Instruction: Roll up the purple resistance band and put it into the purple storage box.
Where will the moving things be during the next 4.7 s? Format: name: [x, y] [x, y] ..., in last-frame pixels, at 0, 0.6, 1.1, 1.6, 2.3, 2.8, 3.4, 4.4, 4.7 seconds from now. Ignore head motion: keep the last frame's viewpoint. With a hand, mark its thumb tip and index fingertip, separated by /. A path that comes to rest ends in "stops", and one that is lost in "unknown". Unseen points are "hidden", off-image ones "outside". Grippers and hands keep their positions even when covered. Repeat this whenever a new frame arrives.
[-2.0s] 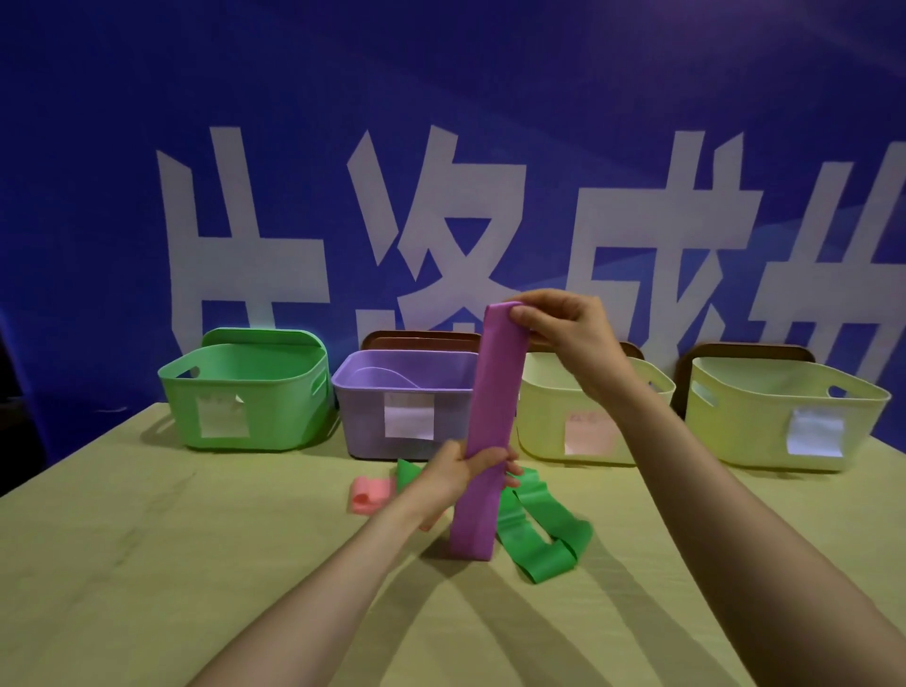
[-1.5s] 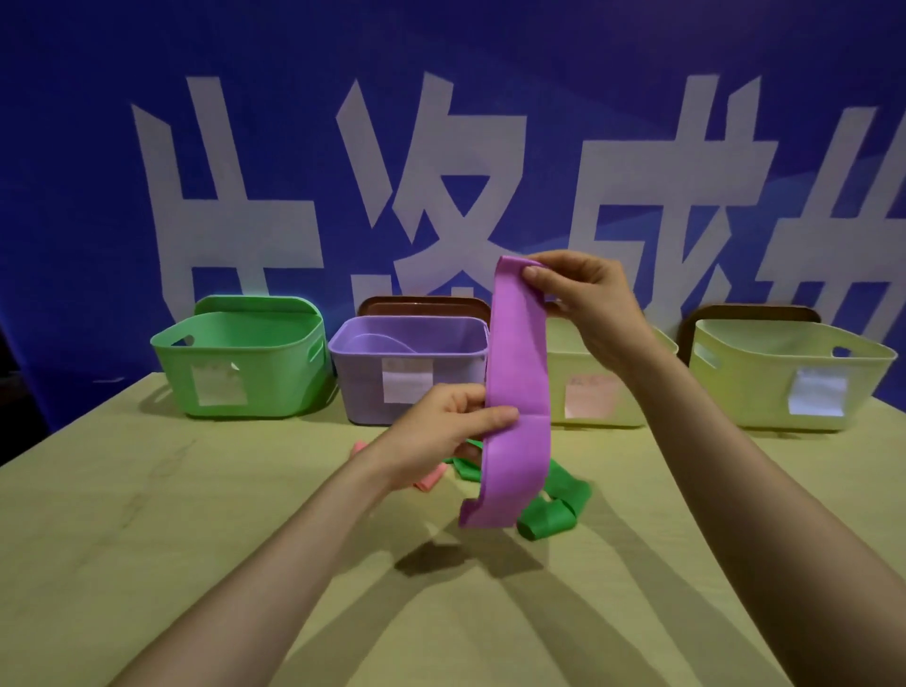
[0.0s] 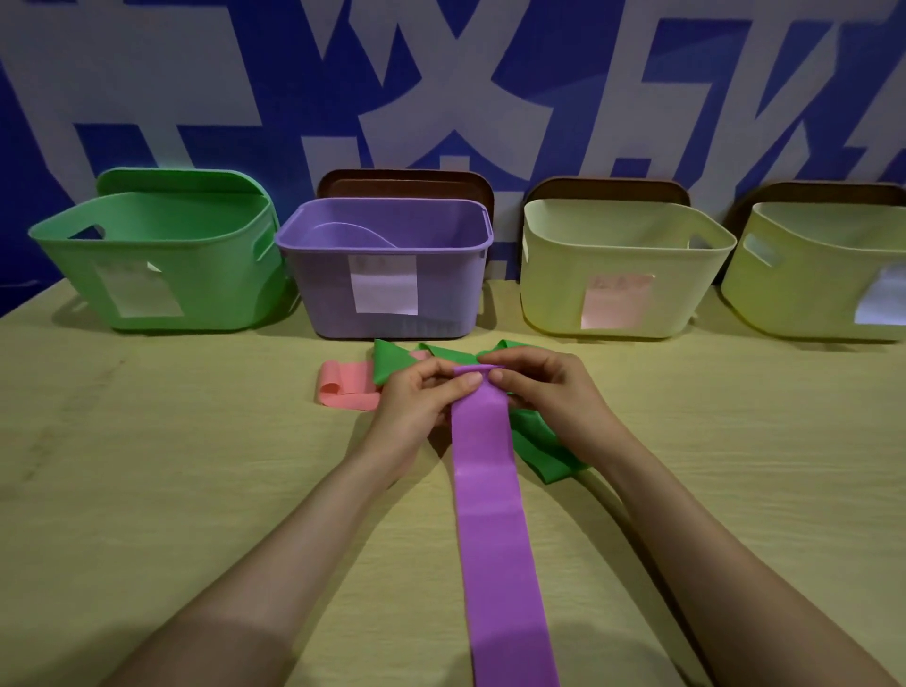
purple resistance band: [493, 531] [494, 527] [494, 524] [495, 525] [501, 527] [499, 528] [500, 520] stops
left hand: [479, 377]/[475, 376] [481, 380]/[484, 377] [478, 375]/[480, 375] [482, 388]/[483, 382] [483, 389]/[486, 374] [483, 384]/[483, 373] [494, 403]/[496, 402] [487, 388]/[497, 389] [488, 398]/[496, 385]
right hand: [490, 373]/[479, 359] [494, 374]/[477, 370] [491, 365]/[480, 359] [488, 379]/[481, 375] [489, 384]/[486, 374] [490, 381]/[484, 378] [494, 378]/[491, 371] [495, 379]/[490, 377] [493, 386]/[490, 378]

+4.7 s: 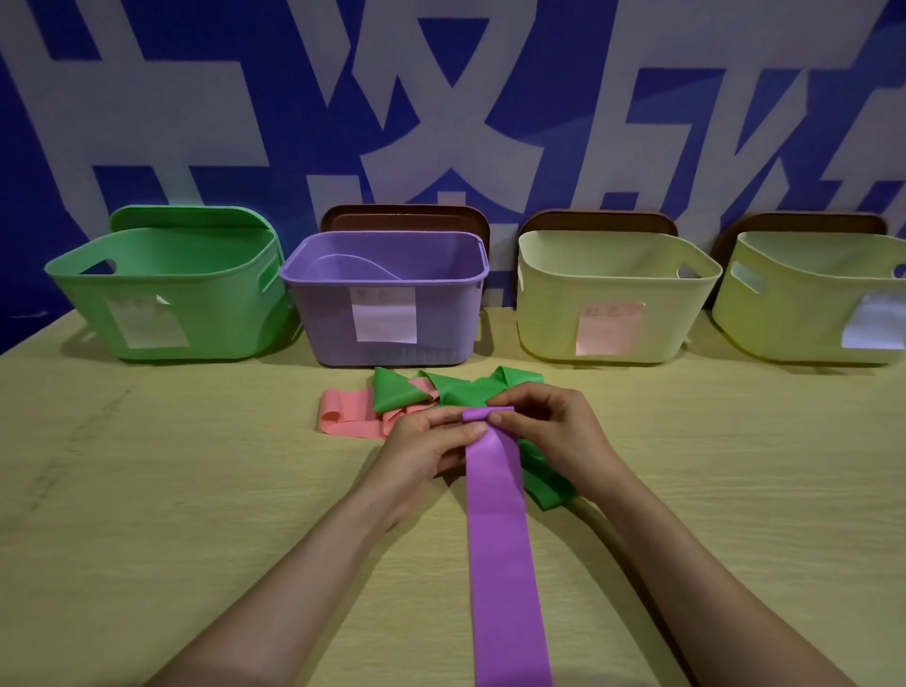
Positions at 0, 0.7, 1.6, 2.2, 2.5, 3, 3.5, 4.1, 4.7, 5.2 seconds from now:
purple resistance band: [501, 548] [504, 549] [498, 549] [501, 531] [492, 511] [489, 411] [487, 419] [496, 424] [495, 410] [491, 404]
left hand: [486, 425]/[493, 412] [484, 418]/[485, 409] [479, 417]/[482, 415] [492, 425]/[494, 419] [485, 409]/[490, 393] [471, 327]/[487, 316] [478, 347]/[487, 336] [491, 373]/[486, 333] [485, 373]/[484, 345] [492, 383]/[481, 351]
right hand: [490, 413]/[487, 406] [490, 410]/[485, 407] [488, 425]/[483, 402] [499, 398]/[490, 388] [494, 408]/[493, 385] [504, 327]/[493, 306] [506, 358]/[502, 327] [513, 357]/[503, 339] [508, 362]/[499, 335] [497, 375]/[495, 340]

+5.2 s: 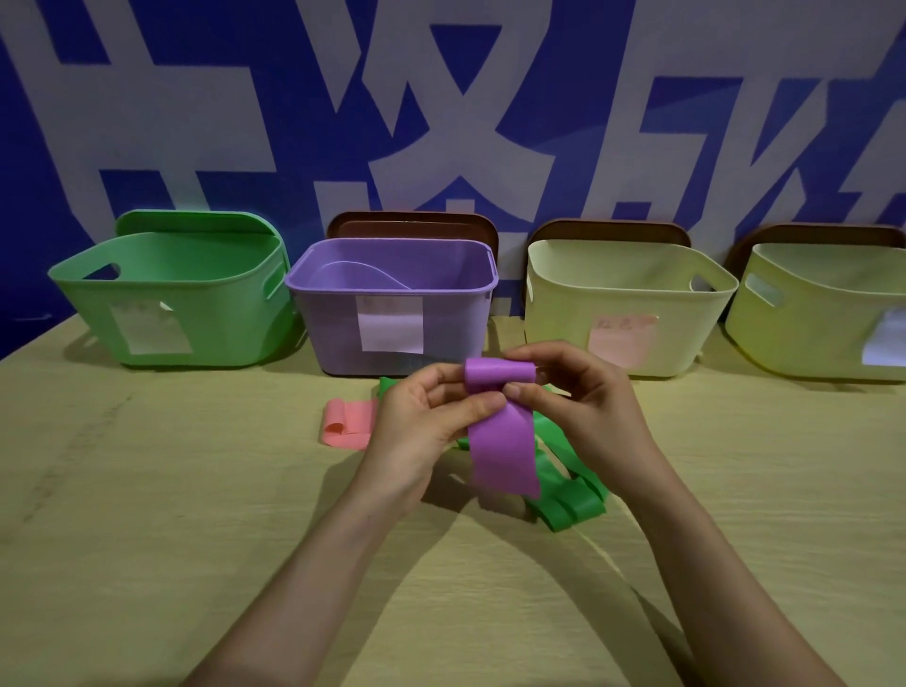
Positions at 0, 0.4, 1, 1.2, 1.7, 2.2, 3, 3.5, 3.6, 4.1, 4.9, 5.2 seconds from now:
purple resistance band: [501, 422] [500, 421] [511, 423] [511, 421] [510, 410] [500, 403] [506, 394] [508, 373] [509, 376] [489, 390] [420, 25] [373, 126]
left hand: [502, 401]/[490, 366] [488, 383]/[489, 363] [505, 405]/[499, 382] [499, 388]/[499, 375] [496, 405]/[492, 371] [492, 385]/[491, 374] [497, 412]/[500, 386] [493, 394]/[489, 342] [501, 394]/[489, 334] [490, 397]/[455, 367] [405, 97]/[414, 75] [374, 187]/[381, 173]
right hand: [508, 393]/[507, 356] [510, 404]/[503, 356] [516, 395]/[515, 362] [517, 405]/[515, 374] [514, 391]/[504, 371] [508, 418]/[508, 382] [508, 403]/[495, 376] [510, 397]/[521, 359] [516, 399]/[521, 360] [487, 410]/[491, 383] [417, 39]/[435, 2] [372, 138]/[366, 92]

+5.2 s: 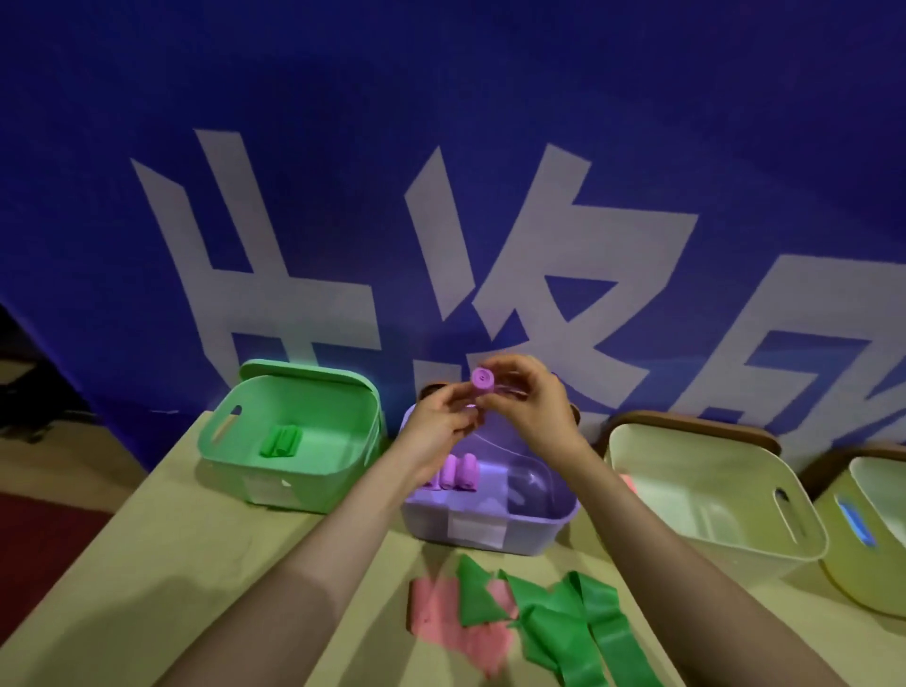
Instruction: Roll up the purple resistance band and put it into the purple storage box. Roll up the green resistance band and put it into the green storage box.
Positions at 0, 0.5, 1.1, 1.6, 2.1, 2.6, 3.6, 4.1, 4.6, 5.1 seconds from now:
purple resistance band: [481, 381] [482, 472] [483, 472] [483, 473] [485, 472] [485, 472] hidden hidden hidden hidden
green resistance band: [583, 630] [583, 630] [583, 630] [583, 630] [583, 630] [583, 630] [622, 604] [619, 589] [605, 593] [619, 643]
left hand: [474, 417]/[480, 391] [450, 469]/[461, 478] [458, 475]/[473, 468] [457, 479]/[469, 473] [469, 432]/[476, 416] [575, 540]/[586, 535] [592, 621]/[597, 634] outside/[581, 630] [527, 624]/[556, 600] [614, 579]/[621, 576]
right hand: [481, 399]/[480, 366] [474, 471]/[488, 478] [483, 459]/[493, 471] [485, 463]/[492, 473] [496, 425]/[501, 430] [631, 520]/[630, 509] [699, 613]/[675, 615] [755, 628]/[712, 605] [706, 608]/[703, 584] [646, 620]/[638, 620]

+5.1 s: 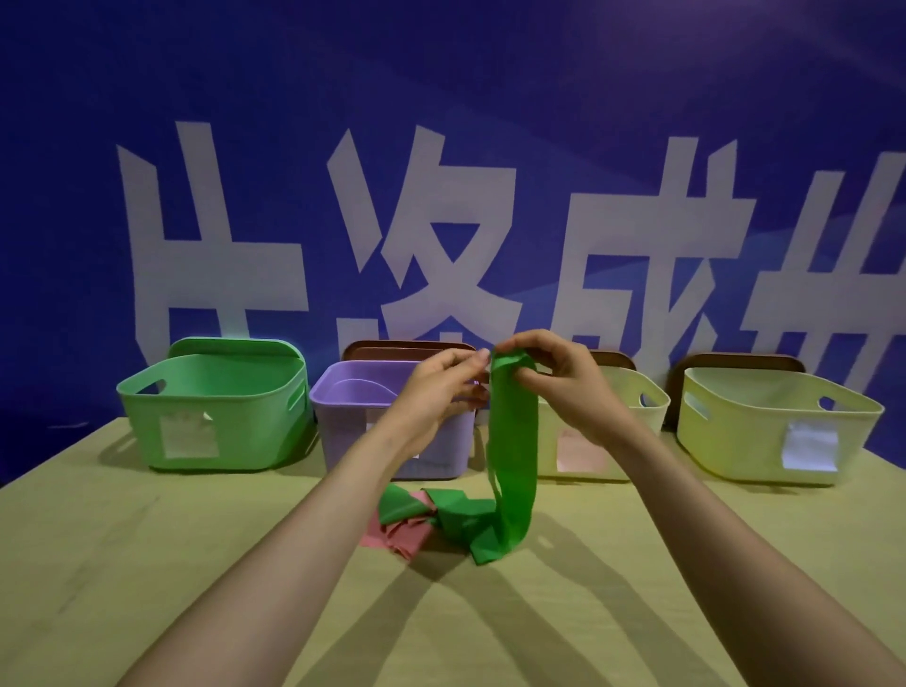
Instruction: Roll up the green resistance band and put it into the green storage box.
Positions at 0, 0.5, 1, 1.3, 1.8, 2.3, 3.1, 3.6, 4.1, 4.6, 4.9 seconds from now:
green resistance band: [512, 453] [506, 445] [493, 440] [499, 436] [519, 409] [496, 650] [473, 661] [473, 652] stops
left hand: [486, 351]/[494, 361] [507, 355]/[507, 348] [519, 332]/[514, 316] [524, 371]/[521, 344] [530, 437]/[531, 413] [496, 593]/[518, 575] [461, 499]/[469, 496] [468, 490]/[479, 486] stops
right hand: [510, 370]/[497, 349] [530, 349]/[526, 342] [522, 342]/[520, 336] [518, 316]/[518, 311] [529, 307]/[532, 310] [493, 454]/[501, 455] [479, 499]/[475, 491] [483, 491]/[471, 483] [483, 487]/[476, 482] [485, 499]/[481, 487] [482, 499]/[482, 485]

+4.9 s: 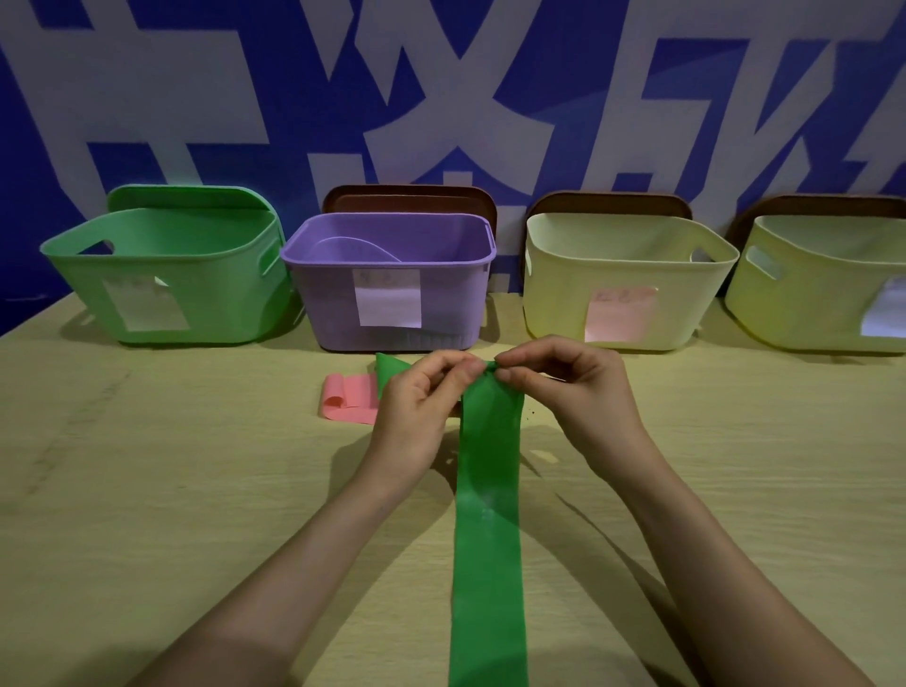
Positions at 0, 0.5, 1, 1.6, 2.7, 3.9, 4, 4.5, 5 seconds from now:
green resistance band: [487, 524] [488, 523] [487, 518] [486, 523] [488, 525] [483, 506] [485, 505] [492, 500] [503, 487]
left hand: [479, 365]/[492, 361] [479, 372]/[488, 362] [494, 384]/[487, 362] [480, 375]/[482, 362] [487, 384]/[481, 366] [497, 385]/[489, 368] [493, 387]/[485, 368] [483, 380]/[485, 366] [479, 385]/[477, 366]
right hand: [499, 376]/[499, 360] [492, 382]/[489, 347] [506, 361]/[492, 356] [495, 389]/[493, 362] [499, 376]/[491, 363] [506, 379]/[495, 364] [505, 382]/[495, 363] [492, 395]/[491, 357] [495, 388]/[487, 361]

